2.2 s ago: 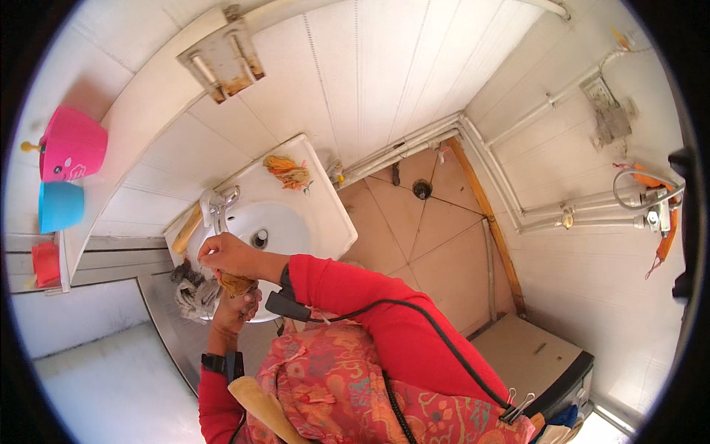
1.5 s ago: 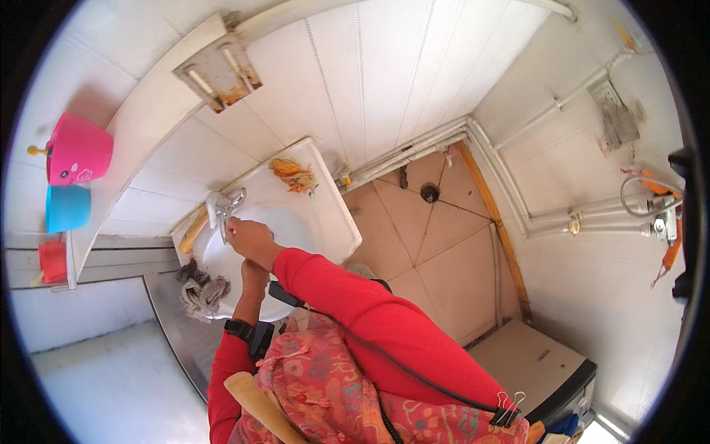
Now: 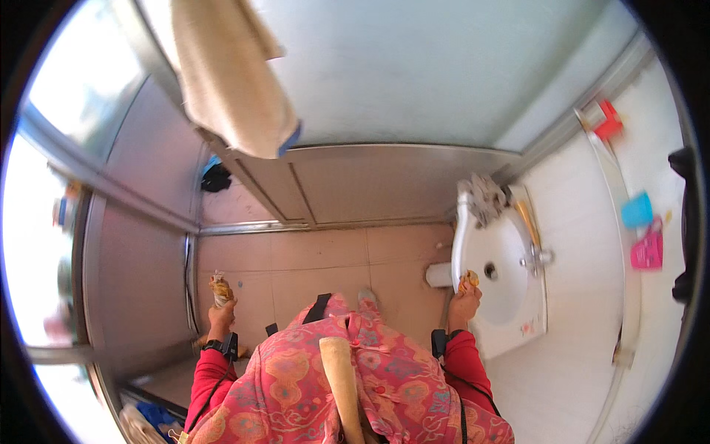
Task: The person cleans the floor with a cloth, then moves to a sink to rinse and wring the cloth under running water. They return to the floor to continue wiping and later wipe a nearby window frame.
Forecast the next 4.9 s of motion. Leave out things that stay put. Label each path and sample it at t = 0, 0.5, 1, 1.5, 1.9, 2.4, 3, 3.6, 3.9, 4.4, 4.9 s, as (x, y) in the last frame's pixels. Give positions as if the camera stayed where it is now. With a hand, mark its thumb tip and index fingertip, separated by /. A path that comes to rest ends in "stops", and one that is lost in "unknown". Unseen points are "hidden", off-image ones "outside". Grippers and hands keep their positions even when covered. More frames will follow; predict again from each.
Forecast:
yellow-orange patterned cloth: (221, 290) (235, 355) (209, 359) (199, 359) (223, 377) (211, 371) (188, 363) (219, 369) (229, 374) (217, 376) (180, 362)
yellow-orange patterned cloth: (468, 282) (374, 218) (303, 260) (220, 247) (121, 236) (76, 253) (81, 307) (91, 346) (84, 312) (89, 332) (89, 201)
left hand: (236, 299)/(232, 303) (252, 358)/(248, 361) (222, 356)/(220, 359) (207, 356)/(207, 359) (227, 370)/(233, 378) (212, 363)/(218, 370) (188, 355)/(196, 364) (215, 357)/(226, 365) (223, 361)/(236, 368) (213, 368)/(223, 374) (177, 363)/(183, 369)
right hand: (461, 295)/(467, 285) (381, 225)/(379, 214) (313, 247)/(309, 245) (236, 238)/(230, 230) (134, 227)/(132, 229) (89, 242)/(82, 246) (92, 298)/(90, 307) (99, 336)/(100, 343) (94, 302)/(92, 313) (98, 321)/(97, 329) (101, 206)/(101, 207)

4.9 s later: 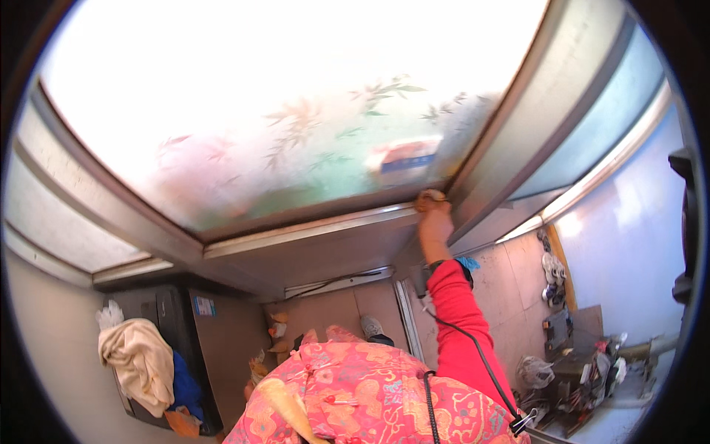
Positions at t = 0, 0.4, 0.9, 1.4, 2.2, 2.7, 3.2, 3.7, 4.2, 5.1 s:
yellow-orange patterned cloth: (257, 367) (250, 348) hidden hidden (264, 380) (285, 428) (276, 404) (265, 377) outside (153, 410)
yellow-orange patterned cloth: (429, 199) (419, 201) (431, 201) (424, 209) (315, 239) (215, 258) (341, 230) (373, 253) (194, 294) (126, 270)
left hand: (256, 369)/(251, 368) (191, 334)/(183, 331) (117, 310)/(110, 305) (202, 341)/(195, 338) (278, 387)/(272, 389) (296, 427)/(291, 431) (290, 407)/(286, 413) (283, 384)/(275, 386) outside (163, 408)/(160, 415)
right hand: (422, 213)/(420, 207) (410, 216)/(407, 206) (432, 204)/(439, 195) (425, 208)/(417, 209) (320, 238)/(322, 234) (213, 258)/(219, 254) (344, 229)/(348, 226) (375, 244)/(368, 244) (200, 294)/(193, 281) (131, 275)/(130, 271)

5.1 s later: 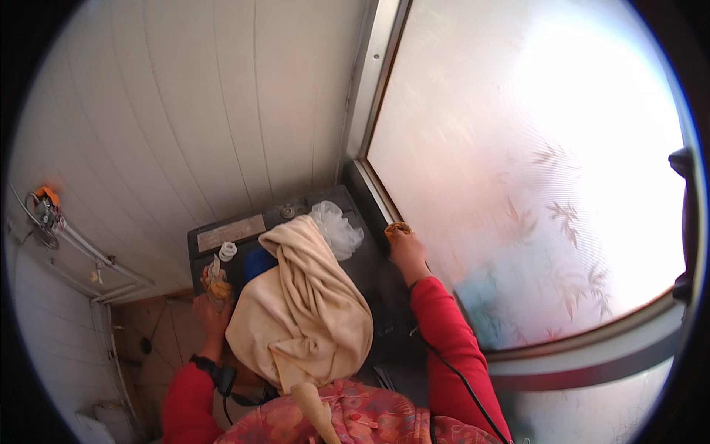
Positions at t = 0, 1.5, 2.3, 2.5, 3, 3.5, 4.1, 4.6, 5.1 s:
yellow-orange patterned cloth: (216, 284) (222, 279) (215, 292) (212, 303) (217, 289) (216, 275) (217, 283) (214, 298) (213, 285)
yellow-orange patterned cloth: (397, 231) (445, 330) (382, 191) (367, 166) (380, 191) (449, 333) (407, 255) (357, 166) (377, 201)
left hand: (227, 301)/(214, 294) (233, 296)/(216, 290) (227, 315)/(211, 298) (224, 323)/(201, 304) (228, 310)/(214, 297) (228, 291)/(213, 285) (226, 302)/(210, 293) (233, 318)/(208, 296) (228, 308)/(212, 292)
right hand: (394, 243)/(396, 237) (443, 335)/(450, 327) (373, 197)/(378, 198) (361, 172)/(365, 175) (378, 201)/(380, 199) (439, 334)/(445, 336) (404, 260)/(406, 263) (355, 172)/(356, 172) (375, 208)/(378, 206)

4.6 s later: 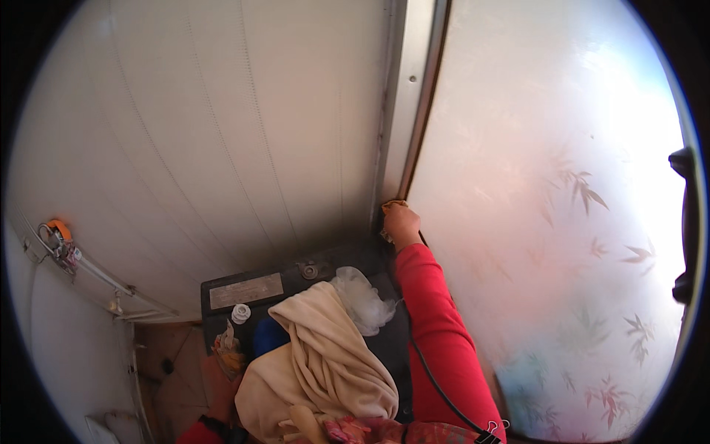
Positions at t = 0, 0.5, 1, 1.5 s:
yellow-orange patterned cloth: (229, 353) (228, 341) (234, 327) (234, 330)
yellow-orange patterned cloth: (392, 209) (414, 254) (481, 403) (472, 405)
left hand: (249, 374)/(223, 351) (243, 365)/(227, 347) (245, 347)/(230, 337) (247, 348)/(232, 341)
right hand: (390, 216)/(391, 216) (411, 263)/(415, 259) (469, 410)/(472, 407) (466, 405)/(468, 407)

